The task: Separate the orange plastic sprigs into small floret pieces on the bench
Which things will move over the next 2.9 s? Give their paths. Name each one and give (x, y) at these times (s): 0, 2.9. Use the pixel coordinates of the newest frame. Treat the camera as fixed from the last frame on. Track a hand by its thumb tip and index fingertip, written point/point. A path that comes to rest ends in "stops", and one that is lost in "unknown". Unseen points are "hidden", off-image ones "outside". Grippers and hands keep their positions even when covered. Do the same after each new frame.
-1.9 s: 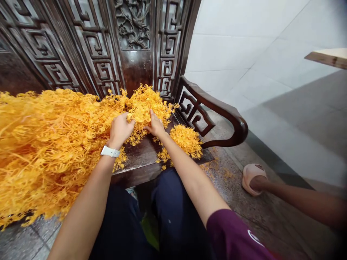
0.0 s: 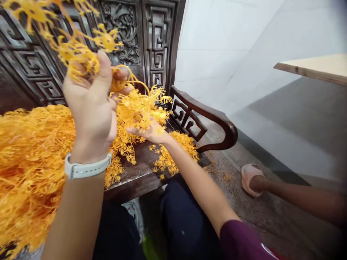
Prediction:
orange plastic sprig: (79, 47) (103, 101)
left hand: (104, 62)/(105, 65) (115, 105)/(107, 101)

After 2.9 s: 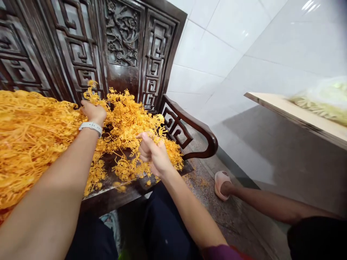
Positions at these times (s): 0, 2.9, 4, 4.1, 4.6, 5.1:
orange plastic sprig: (133, 160) (140, 254) (153, 221) (156, 220) (157, 225) (158, 222)
left hand: (106, 102)/(97, 96) (145, 163)/(142, 160) (155, 148)/(151, 145) (156, 148)/(153, 147) (155, 143)/(154, 144) (156, 144)/(157, 142)
right hand: (144, 129)/(139, 137) (153, 192)/(155, 206) (146, 224)/(150, 232) (147, 222)/(152, 229) (150, 223)/(154, 228) (151, 220)/(153, 225)

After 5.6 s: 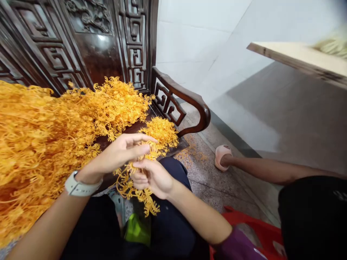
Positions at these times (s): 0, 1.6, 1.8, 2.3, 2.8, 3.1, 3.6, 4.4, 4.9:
orange plastic sprig: (138, 181) (140, 168) (144, 167) (140, 165) (137, 169) (134, 174) (126, 191) (115, 193) (126, 186)
right hand: (132, 166)/(138, 169) (135, 154)/(140, 153) (141, 149)/(145, 150) (146, 147)/(147, 157) (139, 146)/(144, 159) (134, 148)/(140, 160) (115, 173)/(124, 185) (105, 181)/(117, 189) (120, 170)/(125, 177)

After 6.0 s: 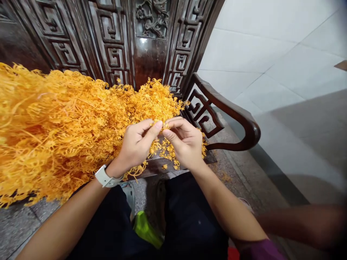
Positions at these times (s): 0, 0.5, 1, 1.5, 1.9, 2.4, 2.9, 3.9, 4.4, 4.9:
orange plastic sprig: (149, 148) (154, 143) (125, 131) (141, 138) (153, 147) (151, 139) (150, 144) (161, 140) (127, 130) (139, 134)
left hand: (164, 123)/(156, 141) (162, 119)/(152, 138) (117, 88)/(124, 109) (148, 109)/(146, 122) (159, 114)/(159, 124) (163, 118)/(164, 125) (165, 119)/(167, 125) (171, 129)/(166, 134) (130, 101)/(128, 108) unknown
right hand: (163, 130)/(165, 131) (163, 133)/(164, 134) (167, 139)/(167, 143) (189, 131)/(191, 135) (191, 130)/(192, 129) (163, 134)/(164, 136) (160, 136)/(163, 135) (172, 126)/(170, 131) (184, 133)/(185, 137) (191, 136)/(189, 131)

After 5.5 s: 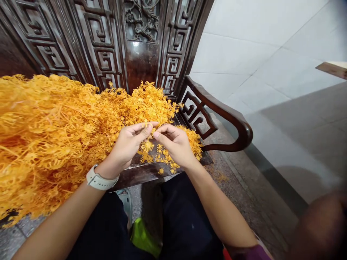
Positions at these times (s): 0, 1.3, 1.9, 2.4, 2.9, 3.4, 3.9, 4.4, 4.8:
orange plastic sprig: (147, 144) (135, 140) (152, 142) (148, 152) (130, 132) (157, 140) (155, 149) (160, 169) (153, 161)
left hand: (156, 126)/(159, 124) (135, 114)/(140, 118) (155, 126)/(159, 123) (158, 130)/(155, 126) (138, 115)/(139, 109) (158, 127)/(160, 123) (171, 136)/(167, 133) (173, 140)/(166, 138) unknown
right hand: (152, 134)/(156, 138) (187, 136)/(188, 140) (158, 142)/(158, 137) (169, 136)/(170, 141) (192, 134)/(190, 130) (159, 141)/(157, 145) (165, 140)/(167, 143) (173, 151)/(175, 156) (215, 122)/(211, 127)

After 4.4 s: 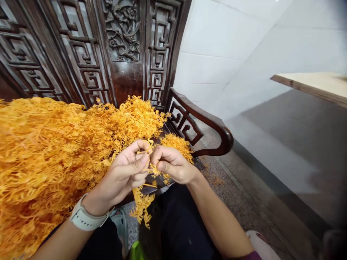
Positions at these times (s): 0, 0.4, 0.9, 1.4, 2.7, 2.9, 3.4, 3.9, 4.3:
orange plastic sprig: (144, 186) (139, 177) (135, 170) (142, 172) (141, 158) (141, 160) (148, 158) (139, 167) (150, 171)
right hand: (156, 166)/(160, 170) (197, 131)/(195, 135) (173, 141)/(172, 144) (145, 156)/(149, 158) (176, 137)/(179, 136) (177, 140)/(179, 140) (164, 146)/(162, 146) (165, 138)/(171, 142) (166, 133)/(172, 139)

